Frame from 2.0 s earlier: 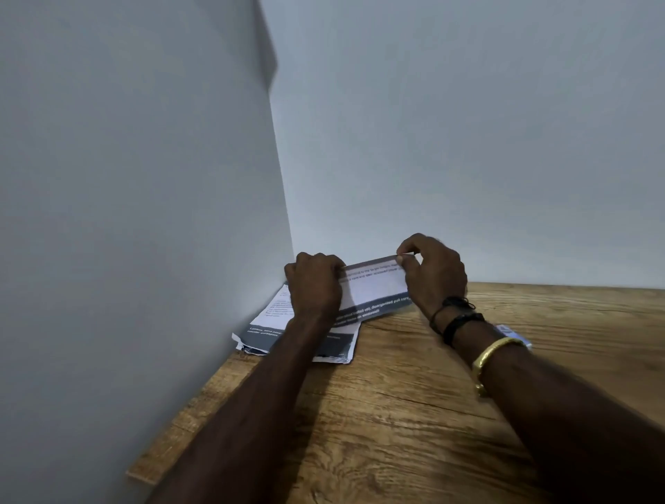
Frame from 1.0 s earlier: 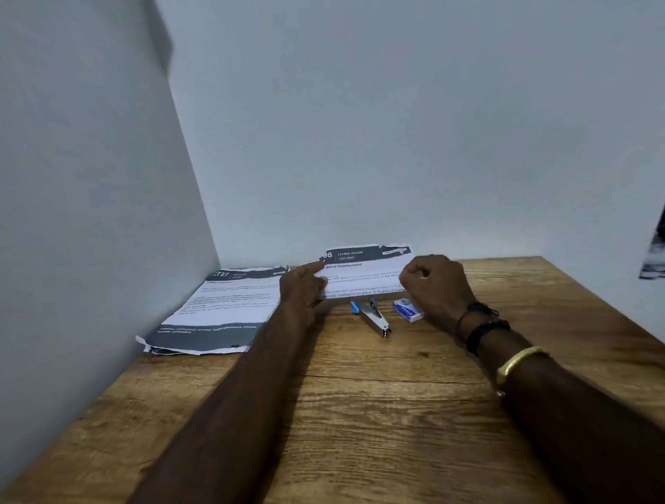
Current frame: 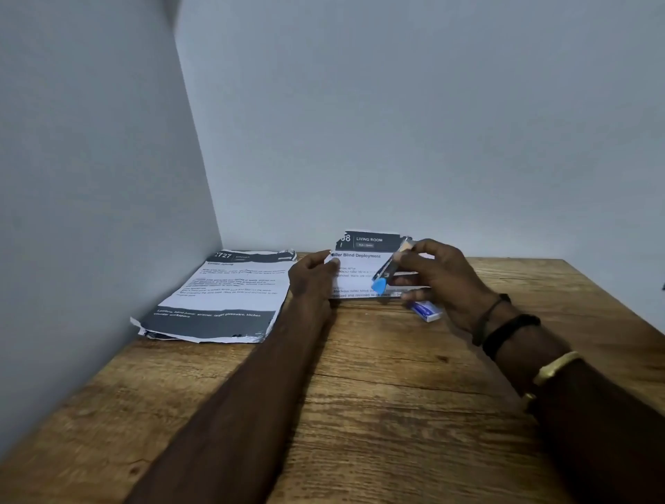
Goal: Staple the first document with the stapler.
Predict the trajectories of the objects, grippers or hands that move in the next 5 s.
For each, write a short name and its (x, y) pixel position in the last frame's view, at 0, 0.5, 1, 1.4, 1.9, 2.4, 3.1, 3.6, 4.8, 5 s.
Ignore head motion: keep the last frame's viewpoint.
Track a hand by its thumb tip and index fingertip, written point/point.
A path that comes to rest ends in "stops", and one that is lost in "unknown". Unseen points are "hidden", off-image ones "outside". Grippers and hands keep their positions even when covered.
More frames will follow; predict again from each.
printed paper document with dark bands: (366, 266) (372, 280) (380, 279) (383, 280) (384, 283) (387, 274) (367, 250) (389, 244) (484, 271) (483, 270)
silver stapler with blue tips: (392, 266) (368, 233) (354, 227) (359, 227) (363, 230) (368, 213) (380, 309) (385, 314) stops
left hand: (341, 265)/(334, 255) (339, 262)/(336, 254) (343, 255)/(341, 247) (347, 255)/(346, 247) (349, 256)/(348, 249) (345, 256)/(342, 251) (346, 259)/(332, 243) (360, 262)/(345, 247) (476, 280)/(464, 272) (480, 271)/(467, 264)
right hand: (395, 254)/(399, 259) (363, 240)/(362, 227) (356, 234)/(349, 215) (361, 233)/(354, 220) (364, 234)/(359, 223) (363, 219)/(369, 203) (371, 311)/(389, 301) (409, 254)/(411, 251) (522, 277)/(522, 276) (520, 275)/(517, 270)

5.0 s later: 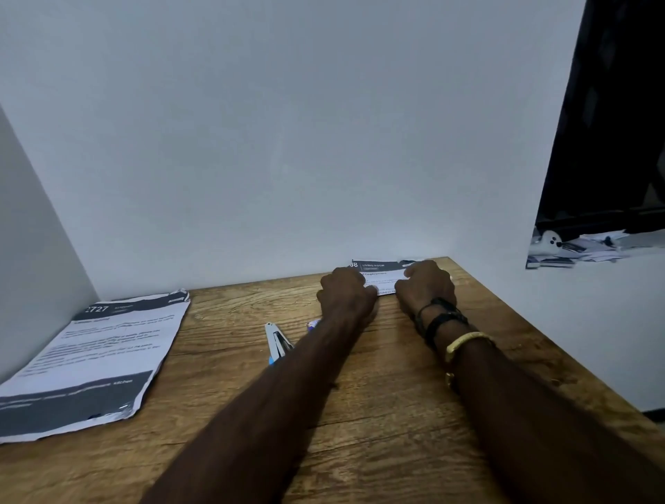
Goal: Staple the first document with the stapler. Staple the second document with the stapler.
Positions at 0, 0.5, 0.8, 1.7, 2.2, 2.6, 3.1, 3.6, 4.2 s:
printed paper document numbered 2727: (96, 358) (96, 358) (96, 358) (82, 355) (165, 333) (196, 338) (208, 331) (224, 322) (256, 281)
left hand: (372, 284)/(361, 278) (282, 266)/(288, 266) (206, 309)/(203, 301) (143, 320)/(142, 328) (147, 298)/(156, 296) (128, 333)/(132, 313) (125, 308)/(135, 291) (208, 274)/(219, 270) (159, 263)/(169, 269)
right hand: (406, 282)/(404, 277) (297, 264)/(294, 254) (219, 293)/(211, 286) (164, 310)/(160, 316) (195, 307)/(218, 271) (217, 311)/(219, 294) (239, 287)/(235, 287) (242, 274)/(239, 273) (308, 246)/(299, 243)

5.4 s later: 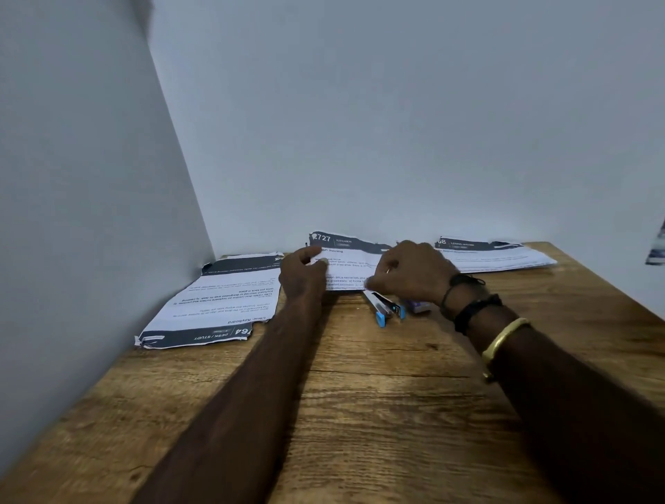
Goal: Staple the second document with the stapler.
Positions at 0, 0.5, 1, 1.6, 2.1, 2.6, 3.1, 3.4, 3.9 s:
printed paper document numbered 2727: (351, 264) (356, 271) (354, 276) (372, 280) (373, 281) (373, 281) (334, 241) (329, 237) (345, 236)
silver stapler with blue tips: (382, 306) (376, 311) (367, 241) (363, 218) (365, 221) (366, 221) (373, 266) (381, 311) (380, 306)
left hand: (323, 261)/(318, 249) (320, 271)/(319, 252) (325, 260)/(328, 247) (340, 258)/(353, 245) (340, 259)/(349, 246) (341, 258)/(350, 245) (330, 253)/(296, 225) (319, 250)/(283, 230) (338, 248)/(325, 236)
right hand: (365, 283)/(381, 286) (376, 314)/(382, 310) (366, 247)/(360, 253) (365, 229)/(361, 210) (366, 232)/(361, 219) (363, 233)/(364, 218) (365, 273)/(385, 273) (362, 313)/(391, 293) (396, 230)/(403, 229)

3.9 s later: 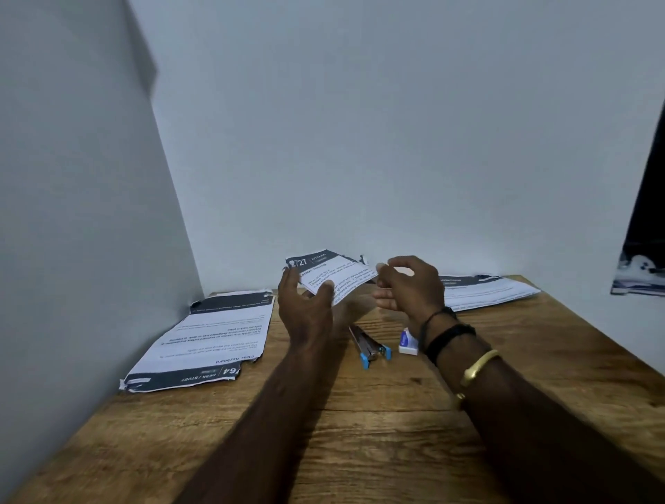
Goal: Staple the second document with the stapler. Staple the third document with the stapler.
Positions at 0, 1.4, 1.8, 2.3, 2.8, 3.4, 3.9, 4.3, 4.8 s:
printed paper document numbered 2727: (332, 273) (473, 281) (467, 290) stops
printed paper document numbered 64: (208, 339) (208, 339) (208, 339) (208, 339) (208, 339) (205, 342) (209, 342) (217, 340) (247, 333)
left hand: (326, 286)/(313, 274) (464, 304)/(452, 301) (437, 268)/(438, 274) (317, 278)/(318, 277) (246, 307)/(252, 298) (238, 320)/(238, 302) (238, 318)/(234, 304) (241, 322)/(240, 300) (273, 296)/(276, 284)
right hand: (379, 267)/(386, 267) (489, 297)/(492, 298) (459, 278)/(452, 276) (325, 281)/(321, 288) (266, 321)/(279, 314) (256, 314)/(269, 305) (261, 313)/(272, 300) (265, 311)/(270, 301) (306, 298)/(288, 280)

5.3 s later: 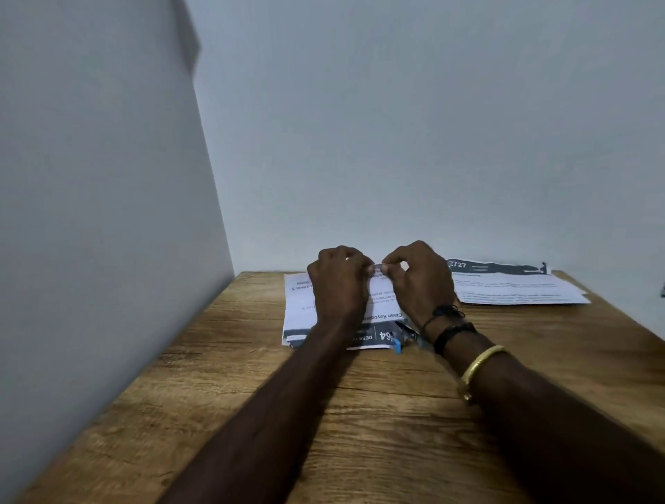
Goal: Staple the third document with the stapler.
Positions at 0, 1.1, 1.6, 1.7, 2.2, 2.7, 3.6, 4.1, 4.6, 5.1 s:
printed paper document numbered 64: (359, 309) (402, 273) (394, 283) (394, 282) (388, 294) (392, 303) (397, 305) (395, 305) (380, 279) (376, 267)
silver stapler with blue tips: (405, 338) (405, 338) (398, 331) (398, 330) (405, 262) (373, 248) (383, 251) (380, 250) (393, 281) (397, 333)
left hand: (363, 266)/(368, 266) (363, 282)/(360, 269) (362, 280)/(358, 273) (360, 281)/(360, 274) (368, 286)/(362, 270) (363, 290)/(361, 281) (368, 286)/(369, 279) (366, 285)/(371, 280) (366, 281)/(350, 255) (350, 280)/(328, 253)
right hand: (386, 264)/(387, 266) (445, 279)/(444, 289) (381, 326)/(409, 315) (387, 326)/(407, 319) (403, 262)/(399, 268) (374, 264)/(371, 245) (382, 264)/(381, 250) (378, 264)/(380, 249) (388, 291)/(404, 294) (380, 335)/(409, 320)

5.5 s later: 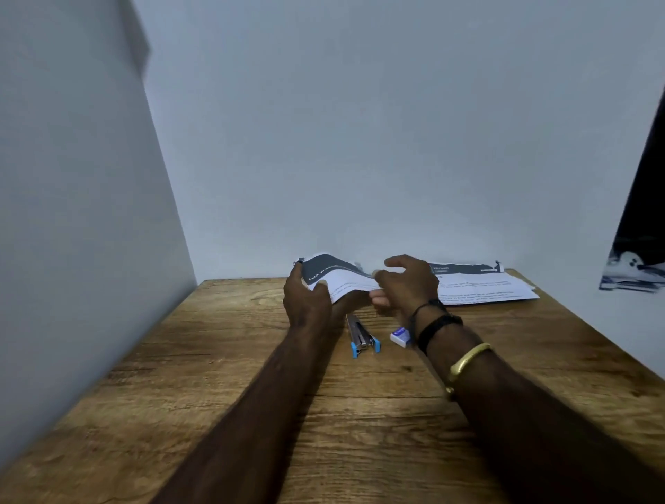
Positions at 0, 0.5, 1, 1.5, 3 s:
printed paper document numbered 64: (341, 276) (397, 243) (464, 262) (463, 278) (466, 283)
left hand: (319, 284)/(304, 261) (362, 261)/(347, 238) (453, 284)/(425, 271) (452, 296)/(436, 295) (372, 325)/(368, 322)
right hand: (377, 275)/(385, 265) (424, 262)/(433, 245) (480, 279)/(488, 266) (475, 292)/(475, 281) (382, 320)/(381, 318)

